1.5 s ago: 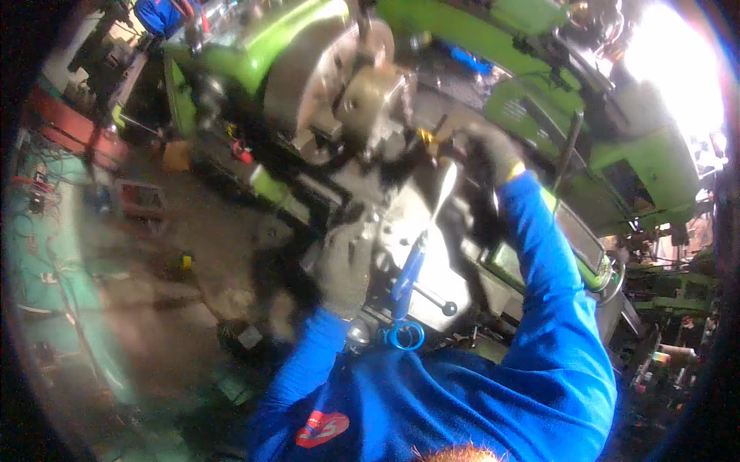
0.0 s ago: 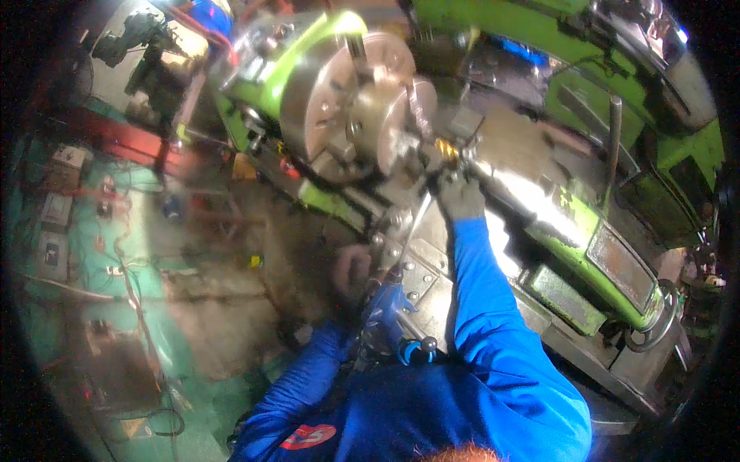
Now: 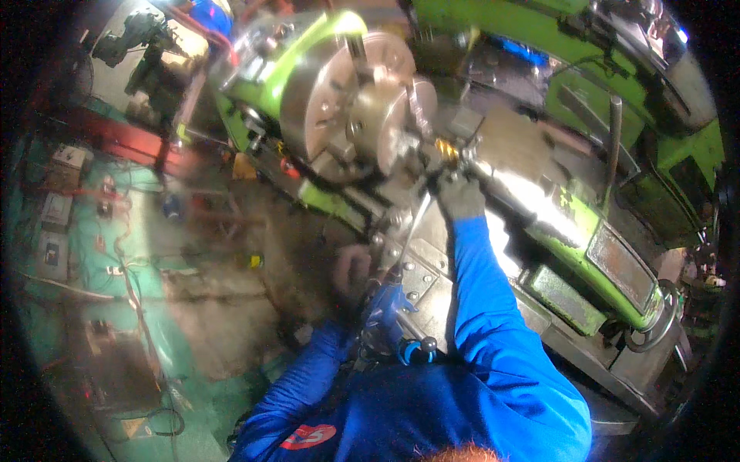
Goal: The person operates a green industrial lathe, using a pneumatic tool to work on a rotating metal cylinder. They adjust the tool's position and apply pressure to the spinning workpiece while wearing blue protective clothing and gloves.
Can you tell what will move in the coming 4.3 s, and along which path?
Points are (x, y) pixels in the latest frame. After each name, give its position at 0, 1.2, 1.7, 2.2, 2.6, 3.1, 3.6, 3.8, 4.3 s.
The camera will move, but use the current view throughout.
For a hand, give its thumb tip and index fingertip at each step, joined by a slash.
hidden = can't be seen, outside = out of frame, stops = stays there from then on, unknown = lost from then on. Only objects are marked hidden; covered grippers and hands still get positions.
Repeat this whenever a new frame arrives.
left hand: (376, 263)/(366, 252) (384, 270)/(371, 257) (385, 268)/(369, 255) (381, 267)/(370, 256) (381, 267)/(370, 255) (376, 264)/(369, 256) (379, 266)/(368, 256) (380, 266)/(372, 256) (432, 178)/(441, 175)
right hand: (460, 175)/(454, 164) (450, 173)/(450, 168) (448, 189)/(447, 176) (449, 184)/(449, 175) (448, 178)/(450, 174) (446, 188)/(441, 176) (448, 180)/(449, 169) (451, 178)/(458, 171) (469, 174)/(458, 166)

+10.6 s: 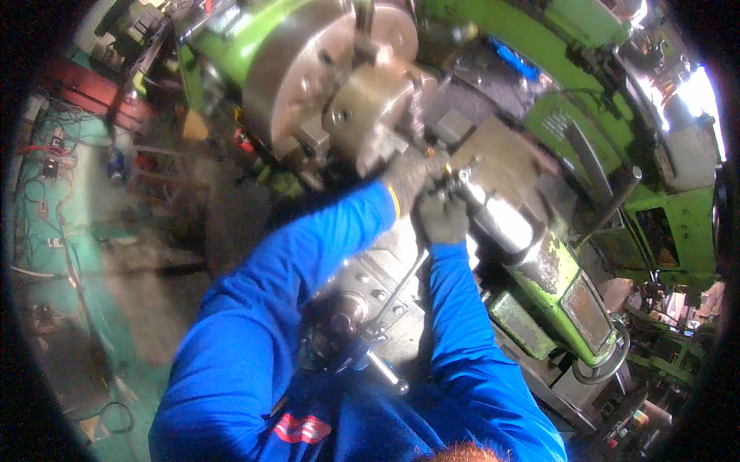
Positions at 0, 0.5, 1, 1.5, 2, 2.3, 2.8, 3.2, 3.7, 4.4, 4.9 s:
left hand: (445, 155)/(446, 162) (448, 156)/(446, 162) (378, 190)/(394, 186) (364, 307)/(378, 273) (371, 292)/(362, 284) (370, 294)/(360, 287) (351, 304)/(356, 263) (358, 301)/(352, 249) (359, 311)/(356, 253) (357, 296)/(353, 256) (360, 307)/(354, 258)
right hand: (459, 181)/(447, 171) (460, 182)/(448, 170) (456, 234)/(448, 227) (626, 335)/(633, 348) (624, 346)/(620, 361) (624, 343)/(620, 357) (621, 349)/(615, 351) (622, 361)/(613, 350) unknown

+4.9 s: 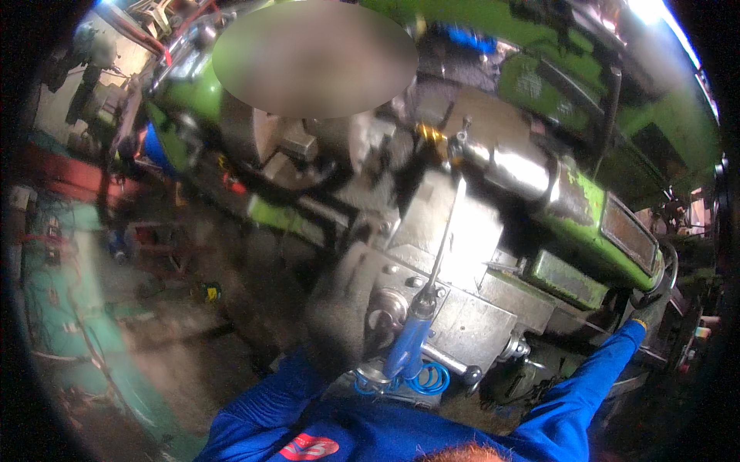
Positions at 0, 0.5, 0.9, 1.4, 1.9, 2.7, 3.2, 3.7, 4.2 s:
L-shaped hex key: hidden hidden (429, 254) hidden hidden hidden hidden hidden (458, 217)
left hand: (396, 306)/(374, 256) (384, 303)/(376, 257) (404, 316)/(393, 258) (401, 316)/(381, 252) (394, 309)/(382, 249) (423, 321)/(429, 259) (421, 319)/(428, 263) (391, 314)/(415, 266) (401, 328)/(421, 274)

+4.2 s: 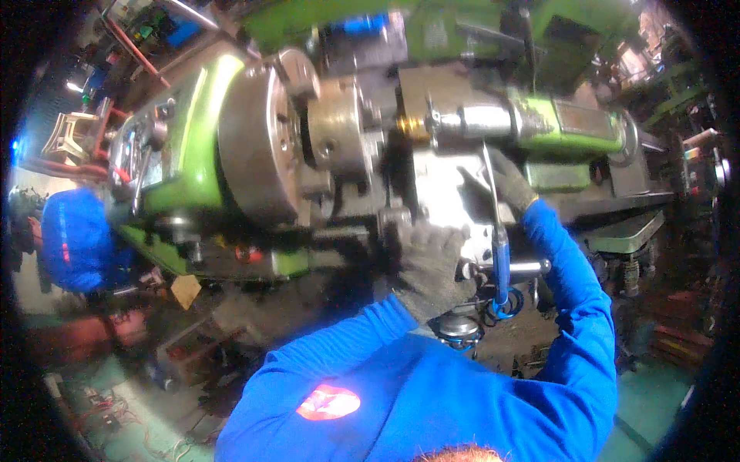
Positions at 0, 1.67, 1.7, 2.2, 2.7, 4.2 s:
left hand: (474, 274)/(466, 229) (472, 209)/(451, 182) (474, 213)/(453, 186) (468, 215)/(455, 191) (465, 215)/(454, 196) (466, 217)/(458, 198)
right hand: (484, 171)/(477, 158) (416, 167)/(420, 162) (418, 167)/(422, 159) (429, 171)/(433, 165) (419, 152)/(434, 151) (429, 158)/(431, 150)

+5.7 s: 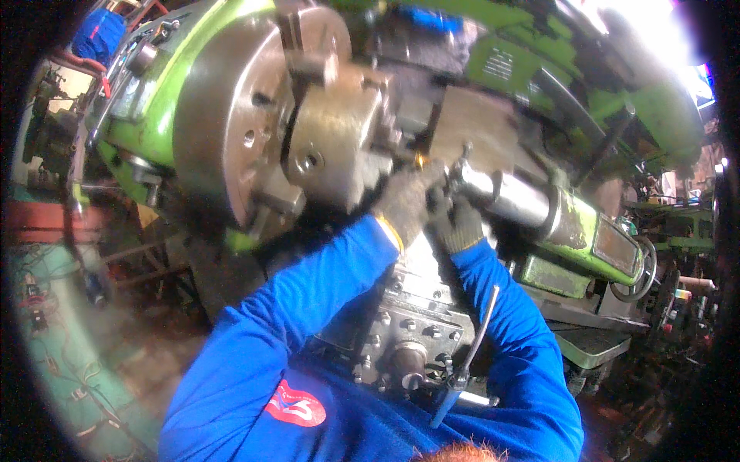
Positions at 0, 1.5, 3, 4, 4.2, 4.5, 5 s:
left hand: (439, 166)/(441, 172) (439, 163)/(441, 169) (439, 163)/(441, 173) (443, 163)/(445, 169) (447, 162)/(451, 165) stops
right hand: (431, 190)/(434, 181) (428, 192)/(433, 178) (444, 186)/(436, 186) (453, 229)/(449, 229) (487, 242)/(485, 237) (493, 194)/(490, 170) (490, 177)/(488, 167)

